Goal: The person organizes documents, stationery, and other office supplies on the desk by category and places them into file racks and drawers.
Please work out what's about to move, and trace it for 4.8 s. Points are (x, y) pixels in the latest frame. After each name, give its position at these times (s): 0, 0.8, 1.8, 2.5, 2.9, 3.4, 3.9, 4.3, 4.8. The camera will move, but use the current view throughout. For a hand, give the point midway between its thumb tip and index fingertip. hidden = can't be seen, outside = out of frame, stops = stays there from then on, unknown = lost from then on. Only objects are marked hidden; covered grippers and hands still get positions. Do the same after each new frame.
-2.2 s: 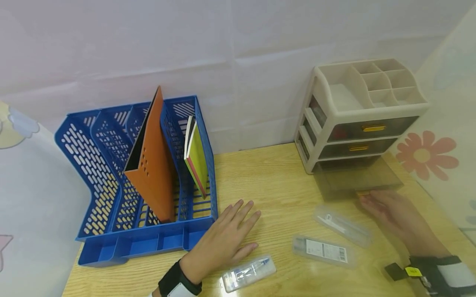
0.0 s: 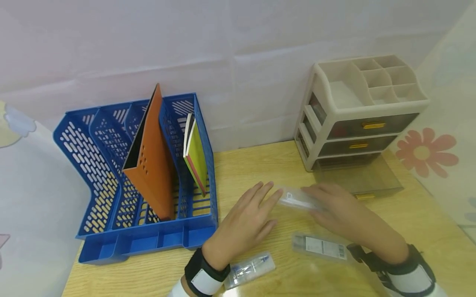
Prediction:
clear plastic case with white compass: (305, 201) (292, 191) (280, 177) (323, 177) (339, 181) (356, 178) (336, 174) (329, 176) (326, 176)
left hand: (284, 207) (277, 196) (278, 189) (274, 188) (269, 198) (259, 217) (257, 226) (259, 232) (266, 269)
right hand: (311, 201) (299, 189) (294, 180) (331, 170) (352, 173) (367, 170) (347, 166) (340, 172) (339, 175)

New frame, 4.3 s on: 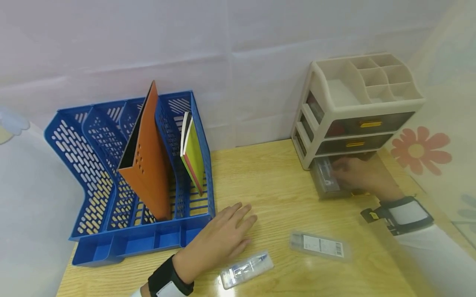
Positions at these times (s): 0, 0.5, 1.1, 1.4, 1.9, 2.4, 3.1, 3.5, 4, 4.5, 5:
clear plastic case with blue compass: (247, 270) (251, 267) (254, 265) (251, 246) (261, 218) (272, 212) (288, 203) (321, 194) (355, 180) (355, 171) (345, 173)
left hand: (258, 231) (265, 268) (253, 269) (249, 249) (258, 215) (267, 208) (264, 201) (261, 204) (266, 221) (269, 237) (270, 246)
right hand: (337, 171) (336, 174) (331, 178) (325, 182) (294, 197) (280, 209) (305, 201) (341, 194) (375, 181) (373, 169) (358, 175)

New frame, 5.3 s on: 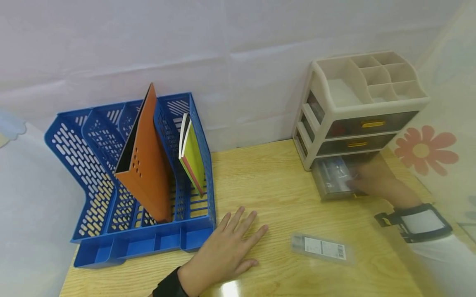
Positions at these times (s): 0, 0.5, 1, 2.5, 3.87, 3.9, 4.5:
clear plastic compass case with barcode label: (323, 248) (323, 248) (323, 248) (289, 209) (277, 196) (279, 196) (329, 188)
left hand: (268, 248) (268, 240) (276, 229) (283, 204) (263, 189) (261, 189) (255, 206)
right hand: (356, 183) (354, 182) (324, 227) (294, 207) (294, 196) (295, 196) (343, 186)

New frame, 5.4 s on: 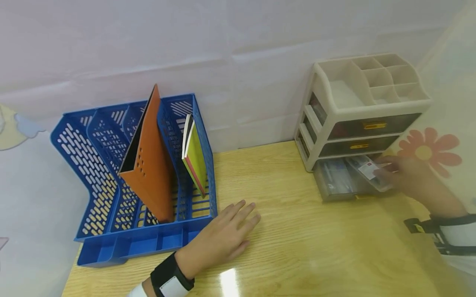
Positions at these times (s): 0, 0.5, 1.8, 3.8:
clear plastic compass case with barcode label: (368, 172) (360, 173) (359, 174) hidden
left hand: (259, 230) (260, 231) (277, 216) unknown
right hand: (380, 167) (372, 169) (387, 195) unknown

